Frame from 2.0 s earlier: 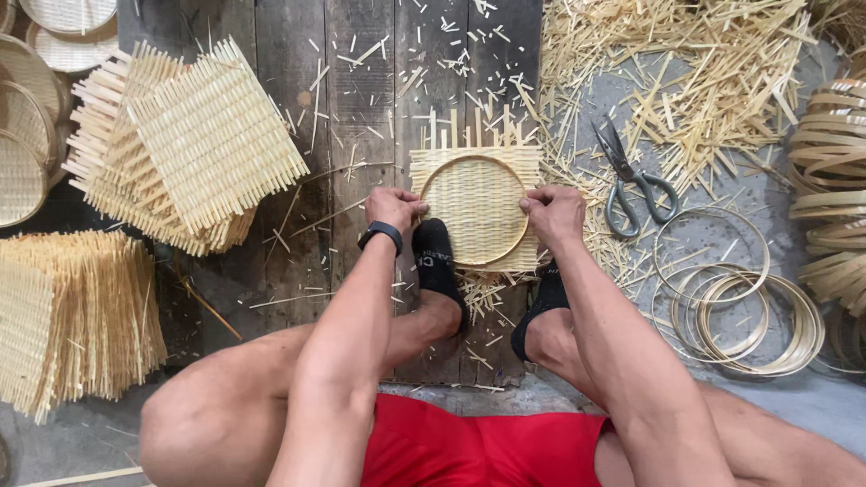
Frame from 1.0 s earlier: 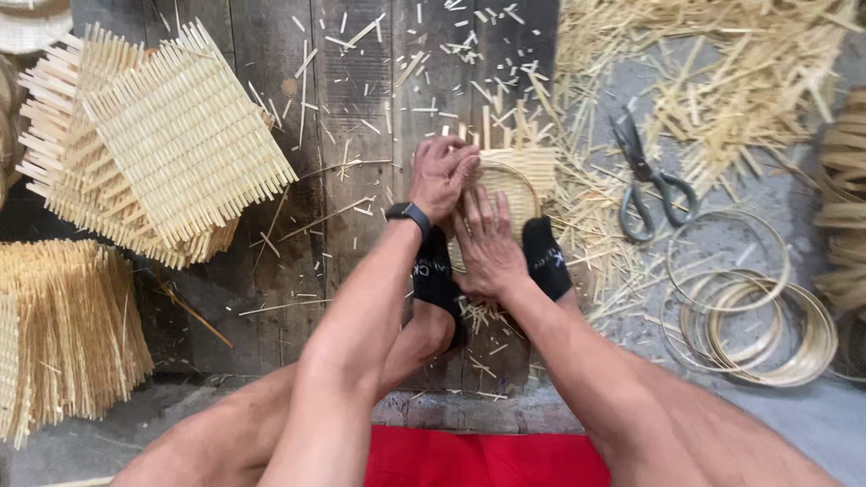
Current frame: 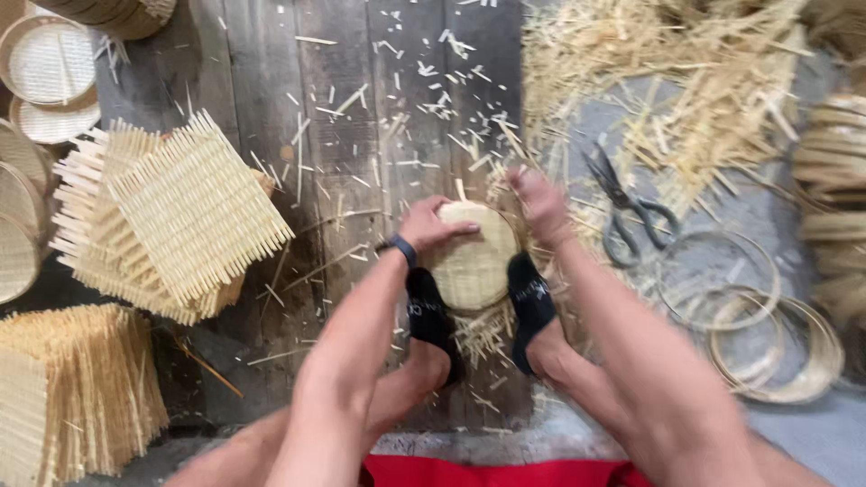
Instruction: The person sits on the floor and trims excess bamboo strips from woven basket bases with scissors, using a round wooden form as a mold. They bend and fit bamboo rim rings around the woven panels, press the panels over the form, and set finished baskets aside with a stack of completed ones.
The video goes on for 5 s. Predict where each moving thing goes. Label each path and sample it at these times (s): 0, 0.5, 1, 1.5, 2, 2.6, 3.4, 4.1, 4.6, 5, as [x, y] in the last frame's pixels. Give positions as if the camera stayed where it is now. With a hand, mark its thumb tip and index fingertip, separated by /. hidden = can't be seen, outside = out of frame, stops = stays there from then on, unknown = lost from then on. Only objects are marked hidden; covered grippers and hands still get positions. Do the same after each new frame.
large metal scissors: [625, 206] [625, 206] [614, 217] [551, 244] [545, 235] [538, 229] [559, 225] [543, 227] [556, 225] [555, 231]
round wooden form: hidden [466, 229] [463, 245] [470, 248] [470, 250] [478, 253] [466, 250] [473, 250] stops
woven bamboo panel: [474, 257] [474, 228] [468, 239] [474, 247] [473, 251] [479, 258] [463, 252] stops
left hand: [471, 218]/[460, 205] [462, 272]/[474, 260] [495, 256]/[454, 206] [504, 273]/[467, 214] [497, 270]/[460, 217] [491, 281]/[477, 216] [502, 265]/[464, 217] [497, 280]/[487, 221] [499, 283]/[483, 220] [493, 295]/[502, 235]
right hand: [516, 177]/[499, 171] [633, 242]/[636, 233] [606, 247]/[622, 235] [556, 263]/[582, 239] [549, 254]/[578, 231] [557, 247]/[580, 232] [571, 244]/[596, 230] [555, 237]/[578, 232] [571, 233]/[582, 220] [567, 226]/[582, 225]

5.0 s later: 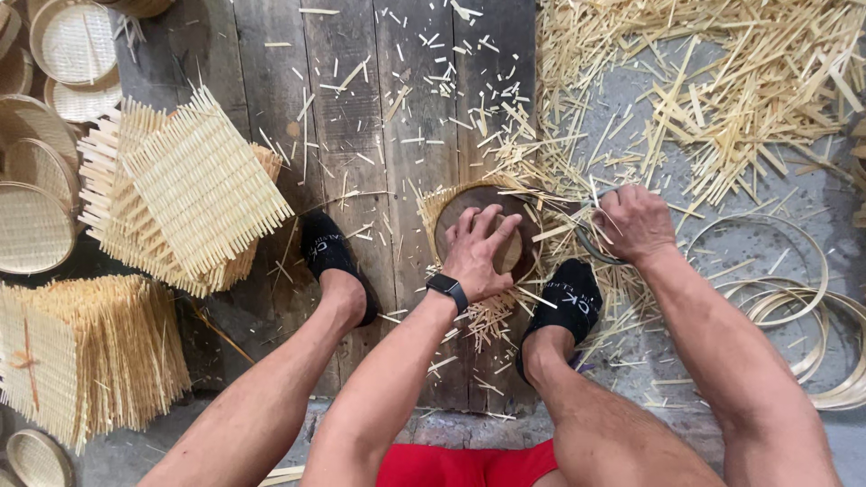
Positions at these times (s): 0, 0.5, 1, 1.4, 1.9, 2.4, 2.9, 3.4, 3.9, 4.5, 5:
large metal scissors: [575, 214] [570, 210] [653, 160] [662, 172] [662, 172] [657, 168] [639, 233] [581, 215] [586, 215] [563, 218] [561, 211]
woven bamboo panel: [480, 231] [484, 233] [488, 237] [486, 239] [492, 242] [496, 233] [496, 223] [497, 225] hidden hidden hidden
left hand: [506, 281]/[516, 218] [516, 281]/[520, 217] [507, 242]/[487, 192] [478, 214]/[467, 199] [492, 212]/[482, 198] [521, 258]/[475, 205] [528, 258]/[503, 199] [525, 261]/[510, 202] [510, 273]/[519, 214] [491, 281]/[528, 236] [506, 284]/[529, 226]
right hand: [591, 209]/[609, 208] [583, 225]/[610, 207] [639, 199]/[683, 177] [556, 205]/[559, 196] [535, 233]/[541, 235] [624, 212]/[675, 194] [621, 258]/[644, 247] [603, 224]/[626, 219] [599, 224]/[627, 214] [588, 230]/[614, 212] [586, 233]/[610, 207]

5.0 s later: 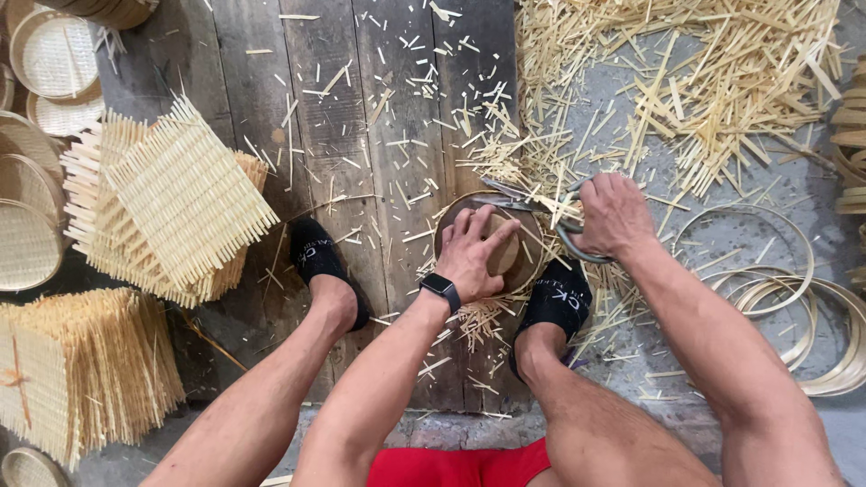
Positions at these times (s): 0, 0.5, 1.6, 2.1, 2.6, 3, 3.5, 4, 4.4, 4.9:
large metal scissors: [548, 207] [637, 176] stops
round wooden form: [489, 243] [487, 247] [487, 248] [482, 228] [498, 227] [509, 235] [565, 235] [484, 214] [472, 205] hidden
woven bamboo panel: hidden hidden hidden hidden [471, 209] [474, 226] [429, 186] hidden hidden hidden
woven bamboo panel: [191, 191] [191, 191] [191, 191] [191, 191] [191, 191] [191, 191] [191, 191] [191, 191] [170, 178] [449, 206]
left hand: [496, 282]/[517, 223] [490, 226]/[471, 188] [447, 253]/[445, 253] [465, 263]/[468, 263] [460, 262]/[455, 235] [445, 207]/[452, 198] [402, 199]/[405, 195] [450, 196]/[448, 187] [264, 178]/[188, 155] [434, 284]/[463, 256]
right hand: [574, 228]/[597, 201] [626, 210]/[666, 197] [532, 241]/[535, 243] [526, 251]/[527, 250] [509, 240]/[548, 203] [517, 258]/[529, 217] [596, 254]/[576, 219] [535, 206]/[508, 213] [516, 228]/[511, 232] [530, 203]/[531, 197]

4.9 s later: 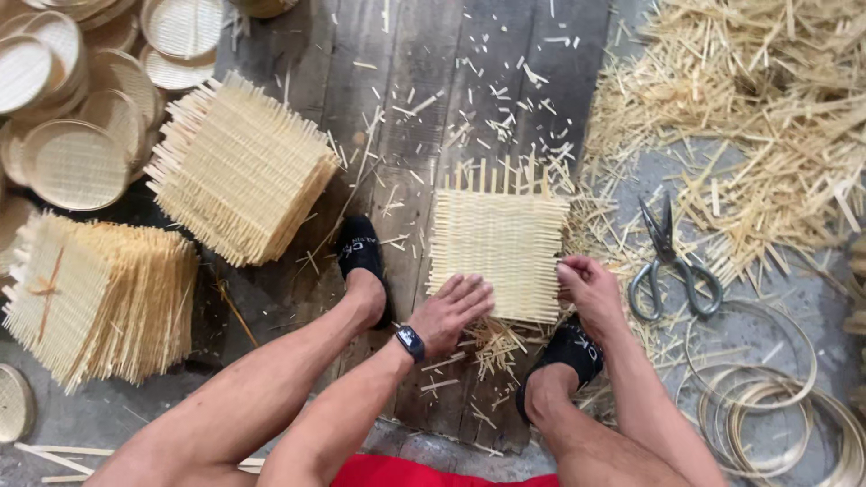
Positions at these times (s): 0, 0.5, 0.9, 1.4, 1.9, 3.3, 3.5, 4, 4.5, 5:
woven bamboo panel: [498, 248] [510, 257] [503, 268] [518, 262] stops
bamboo rim ring: [751, 352] [751, 352] [751, 352] [799, 409] [573, 316] [548, 301] [546, 298] [539, 260] [511, 262] [515, 261]
left hand: [460, 316]/[495, 297] [459, 254]/[442, 235] [449, 262]/[437, 242] [452, 247]/[448, 241] [512, 231]/[533, 243] [476, 230]/[498, 253] [478, 233]/[488, 258] [470, 239]/[468, 229] [461, 253]/[458, 241] [466, 250]/[457, 241]
right hand: [566, 264]/[566, 260] [552, 278]/[558, 276] [603, 293]/[616, 287] [748, 399]/[749, 395] [702, 283]/[645, 282] [642, 270]/[621, 291] [639, 269]/[612, 279] [612, 266]/[616, 259] [568, 262]/[574, 257] [569, 258]/[574, 256]

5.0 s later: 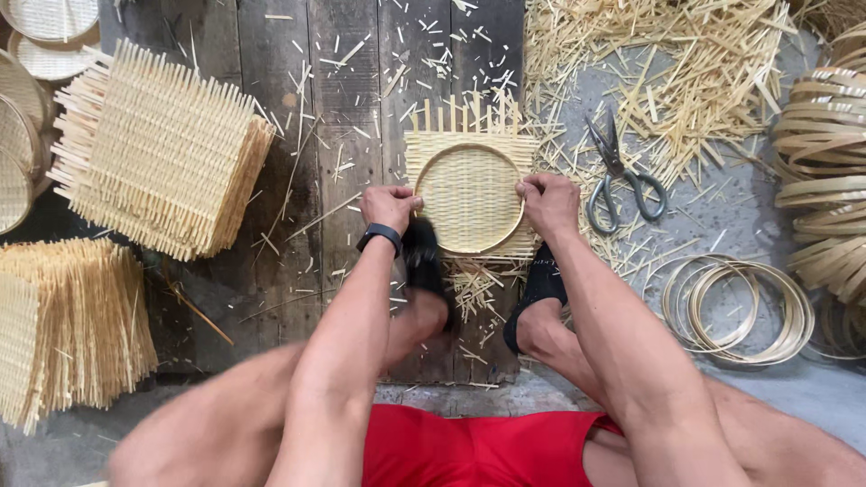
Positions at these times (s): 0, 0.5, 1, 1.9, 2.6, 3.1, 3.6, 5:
large metal scissors: [617, 169] [617, 169] [617, 169] [617, 169] [617, 169] [611, 187] [570, 207] [578, 187]
round wooden form: hidden hidden hidden hidden [463, 192] [465, 198] [464, 197] [480, 219]
woven bamboo panel: [471, 191] [471, 191] [481, 191] [475, 205] [470, 193] [472, 192] [470, 190] [484, 217]
bamboo rim ring: [470, 198] [471, 199] [481, 206] [475, 216] hidden hidden hidden hidden
left hand: [420, 198]/[410, 190] [424, 195]/[416, 188] [469, 161]/[467, 148] [464, 156]/[462, 159] [449, 248]/[458, 239] [498, 218]/[469, 168] [492, 228]/[467, 169] [470, 258]/[503, 206]
right hand: [520, 185]/[525, 182] [519, 187]/[525, 181] [454, 254]/[443, 205] [486, 155]/[476, 159] [615, 214]/[626, 201] [593, 232]/[623, 210] [528, 241]/[536, 241] [573, 212]/[599, 203]

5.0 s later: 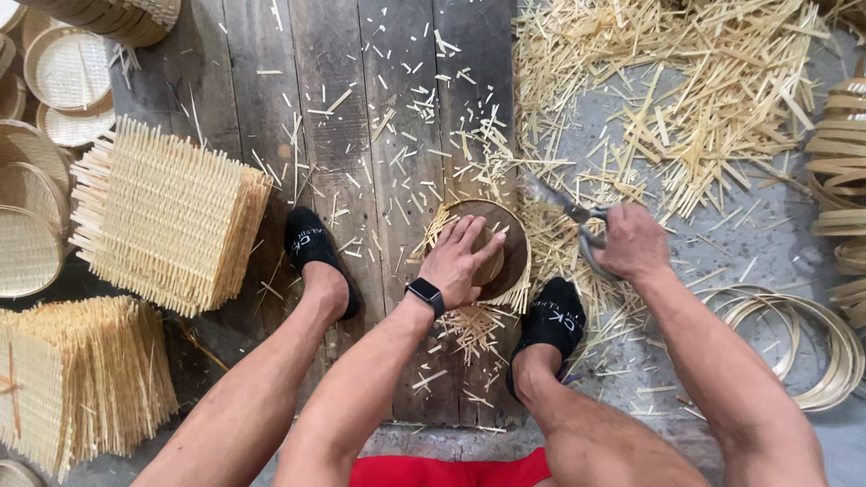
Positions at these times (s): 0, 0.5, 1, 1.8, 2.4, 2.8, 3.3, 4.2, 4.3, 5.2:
large metal scissors: [579, 216] [556, 229] [541, 226] [549, 227] [555, 228] [550, 226] [554, 226] [554, 231] [546, 226] [620, 209]
round wooden form: [480, 249] [477, 249] [476, 250] [474, 252] [473, 246] [471, 246] [474, 251] [472, 256] [473, 258] [483, 268]
left hand: [473, 289]/[503, 235] [503, 274]/[453, 224] [498, 275]/[480, 216] [504, 271]/[456, 215] [493, 283]/[485, 216] [495, 285]/[486, 220] [492, 293]/[496, 229] [468, 304]/[501, 248] [463, 305]/[504, 254] [470, 209]/[460, 210]
right hand: [583, 234]/[611, 223] [566, 248]/[596, 229] [560, 246]/[585, 229] [561, 246]/[584, 225] [578, 238]/[588, 229] [575, 236]/[583, 225] [574, 237]/[595, 225] [576, 237]/[589, 229] [559, 244]/[583, 226] [521, 249]/[528, 245]

